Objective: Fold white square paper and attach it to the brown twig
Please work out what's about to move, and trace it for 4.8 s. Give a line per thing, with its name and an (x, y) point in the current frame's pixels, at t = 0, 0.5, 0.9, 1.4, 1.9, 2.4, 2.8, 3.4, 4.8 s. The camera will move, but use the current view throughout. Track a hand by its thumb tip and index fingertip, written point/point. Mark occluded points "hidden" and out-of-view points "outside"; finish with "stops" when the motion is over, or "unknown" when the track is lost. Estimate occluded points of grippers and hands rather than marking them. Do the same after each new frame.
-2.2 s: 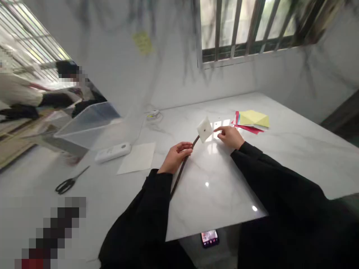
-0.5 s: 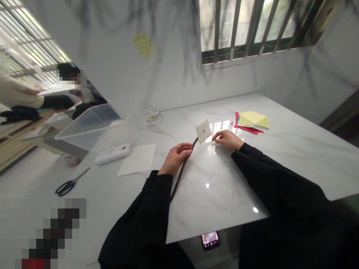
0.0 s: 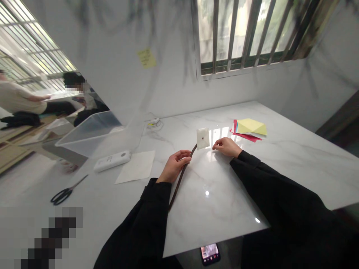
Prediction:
right hand: (216, 147)/(213, 149) (214, 148)/(210, 148) (218, 142)/(212, 131) (218, 144)/(215, 149) (214, 150)/(210, 154) (213, 147)/(208, 141) (214, 146)/(210, 146) (217, 146)/(213, 148) (220, 142)/(215, 142)

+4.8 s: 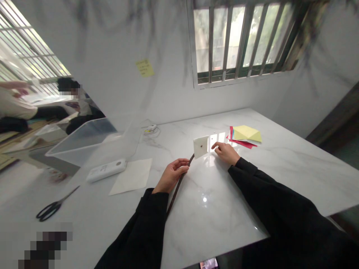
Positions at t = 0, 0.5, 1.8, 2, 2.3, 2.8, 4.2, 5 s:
brown twig: (178, 184) (178, 184) (178, 183) (178, 184) (178, 184) (178, 184) (183, 180) (203, 196)
folded white paper: (201, 146) (199, 144) (199, 144) (200, 145) (200, 145) (199, 145) (185, 134) (180, 153)
small metal pin: (201, 146) (199, 145) (199, 144) (200, 145) (200, 145) (199, 145) (186, 134) (181, 152)
left hand: (191, 168)/(189, 162) (190, 166)/(188, 161) (190, 166)/(188, 161) (190, 166)/(188, 161) (190, 166)/(188, 161) (190, 166)/(188, 161) (184, 160)/(182, 152) (182, 156)/(181, 150)
right hand: (217, 150)/(212, 149) (213, 153)/(209, 152) (214, 153)/(209, 151) (215, 152)/(208, 144) (215, 154)/(210, 152) (213, 156)/(210, 158) (196, 171)/(195, 173) (196, 200)/(203, 198)

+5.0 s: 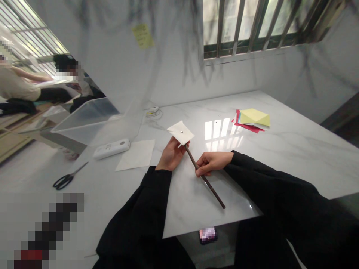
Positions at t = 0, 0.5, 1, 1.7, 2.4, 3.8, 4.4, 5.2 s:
brown twig: (203, 176) (205, 178) (205, 184) (198, 181) stops
folded white paper: (181, 133) (181, 136) (183, 137) (191, 132) (190, 138) (190, 143) (190, 143) (185, 140)
small metal pin: (182, 132) (182, 136) (183, 137) (191, 132) (190, 137) (192, 141) (196, 139) hidden
left hand: (183, 136)/(182, 131) (182, 136)/(181, 133) (183, 135)/(185, 134) (186, 139)/(182, 137) (188, 139)/(186, 137) (194, 142)/(191, 141) (191, 143)/(188, 140) (185, 141)/(175, 131)
right hand: (196, 178)/(203, 177) (190, 149)/(190, 151) (190, 144)/(188, 143) (196, 135)/(199, 134) (195, 139)/(196, 139) (192, 143)/(192, 143) (198, 140)/(194, 138) (207, 138)/(205, 138)

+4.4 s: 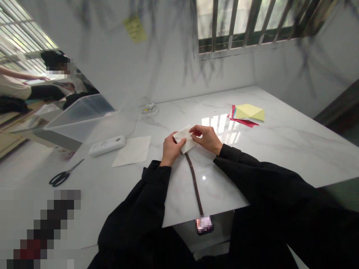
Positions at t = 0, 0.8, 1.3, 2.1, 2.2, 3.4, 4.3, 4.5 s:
folded white paper: (186, 139) (181, 136) (180, 134) (187, 135) (186, 136) (187, 132) (197, 136) (229, 107)
left hand: (187, 139)/(184, 135) (180, 136)/(170, 127) (178, 136)/(170, 126) (181, 134)/(178, 132) (180, 133)/(178, 132) (178, 136)/(174, 128) (183, 142)/(180, 132) (175, 136)/(175, 132)
right hand: (193, 135)/(189, 134) (203, 134)/(200, 134) (201, 135)/(199, 136) (194, 125)/(195, 125) (190, 133)/(194, 124) (199, 133)/(192, 125) (202, 135)/(201, 135) (235, 107)/(231, 102)

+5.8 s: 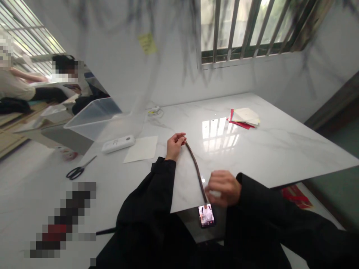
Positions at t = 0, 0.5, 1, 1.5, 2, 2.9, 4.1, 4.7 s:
white square paper sheet: (142, 149) (142, 149) (142, 149) (142, 149) (142, 149) (147, 144) (183, 130) (193, 139)
left hand: (186, 137)/(185, 135) (186, 140)/(186, 137) (185, 138)/(184, 136) (168, 141)/(164, 136) (156, 142)/(152, 134) (149, 146)/(146, 144) (173, 128)/(171, 132) (183, 129)/(180, 132)

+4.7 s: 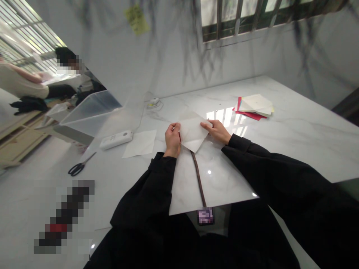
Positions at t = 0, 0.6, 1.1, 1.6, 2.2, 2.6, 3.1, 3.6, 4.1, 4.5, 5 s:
white square paper sheet: (192, 133) (195, 125) stops
left hand: (181, 122)/(179, 126) (192, 130)/(183, 119) (184, 127)/(181, 125) (184, 122)/(182, 124) (186, 124)/(182, 123) (186, 124)/(182, 123) (185, 122)/(182, 123) (181, 119)/(181, 126) stops

